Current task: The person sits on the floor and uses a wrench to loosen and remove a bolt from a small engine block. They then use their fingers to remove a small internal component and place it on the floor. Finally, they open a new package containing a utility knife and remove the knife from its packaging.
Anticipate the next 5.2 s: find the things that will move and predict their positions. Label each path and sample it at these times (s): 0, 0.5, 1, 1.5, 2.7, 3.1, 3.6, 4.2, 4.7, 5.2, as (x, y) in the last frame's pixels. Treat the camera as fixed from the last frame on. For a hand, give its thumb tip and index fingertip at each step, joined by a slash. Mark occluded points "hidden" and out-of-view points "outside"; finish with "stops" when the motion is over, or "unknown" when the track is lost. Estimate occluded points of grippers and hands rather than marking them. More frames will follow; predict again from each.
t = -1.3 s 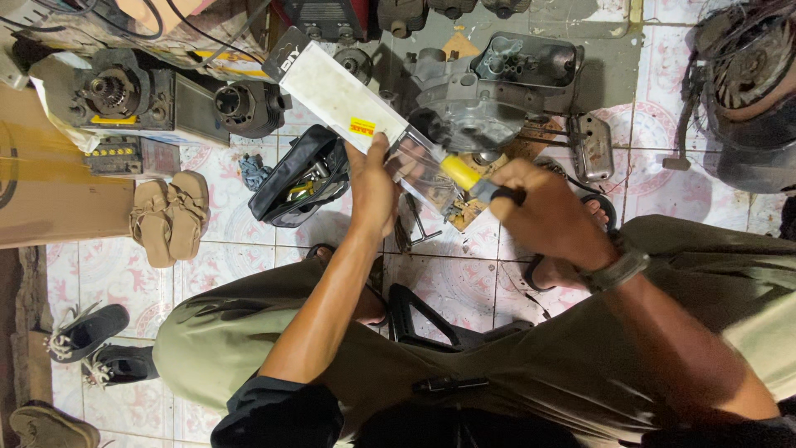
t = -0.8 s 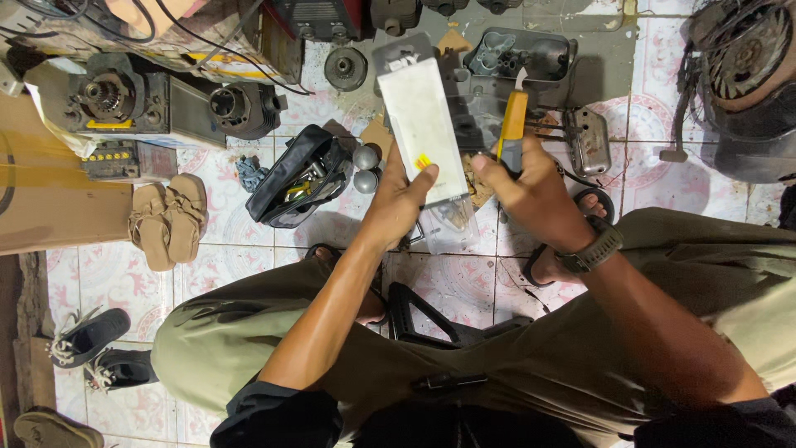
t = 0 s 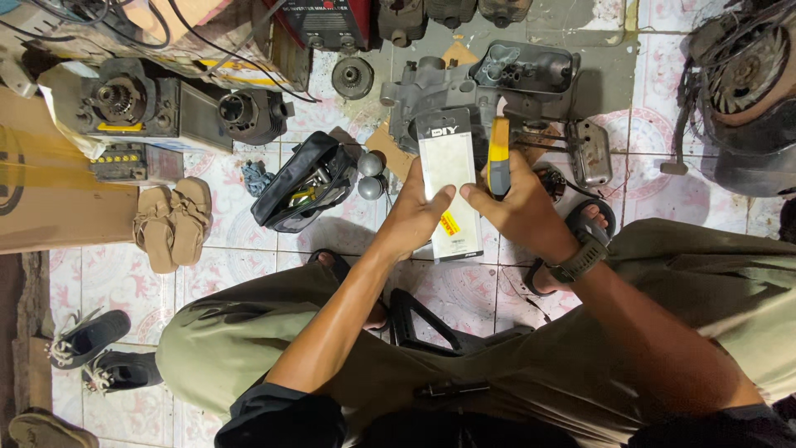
yellow and grey utility knife: (499, 152) (503, 146) (472, 161) (471, 149) (466, 131) (428, 129) (398, 119) (425, 120) (480, 159) (517, 182)
orange and white knife package: (449, 184) (459, 178) (428, 147) (430, 143) (416, 122) (358, 122) (348, 121) (343, 117) (354, 121) (354, 121)
left hand: (452, 187)/(450, 164) (454, 195)/(448, 144) (444, 155)/(408, 133) (436, 189)/(420, 153) (410, 158)/(398, 145) (367, 147)/(360, 146) (355, 140)/(354, 141) (361, 135)/(362, 146) (431, 195)/(427, 202) (455, 221)/(436, 212)
right hand: (467, 191)/(486, 177) (471, 182)/(482, 170) (449, 194)/(451, 185) (449, 177)/(452, 174) (447, 165)/(450, 154) (417, 160)/(421, 151) (386, 144)/(395, 139) (417, 144)/(425, 130) (475, 192)/(475, 165) (517, 193)/(511, 181)

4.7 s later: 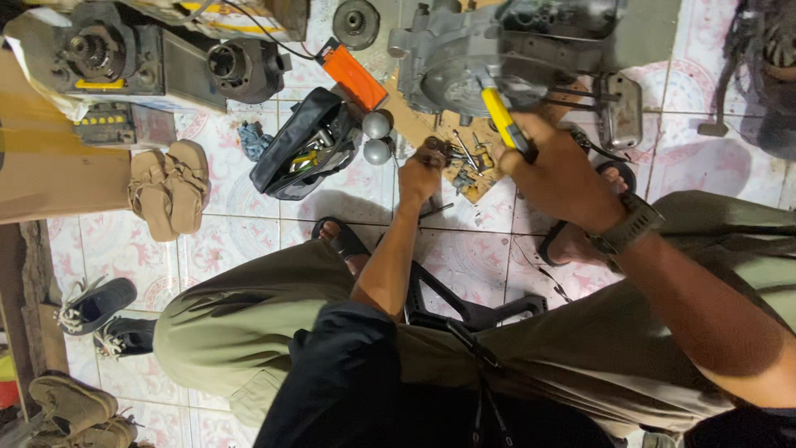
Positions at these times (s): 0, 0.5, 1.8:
yellow and grey utility knife: (504, 118) (544, 144) (688, 144)
small grey metal engine component: (465, 182) (461, 174) (490, 170)
left hand: (441, 158)/(437, 165) (465, 186)/(445, 176) (493, 194)/(487, 144)
right hand: (497, 158)/(497, 125) (543, 158)/(535, 144) (773, 139)/(665, 98)

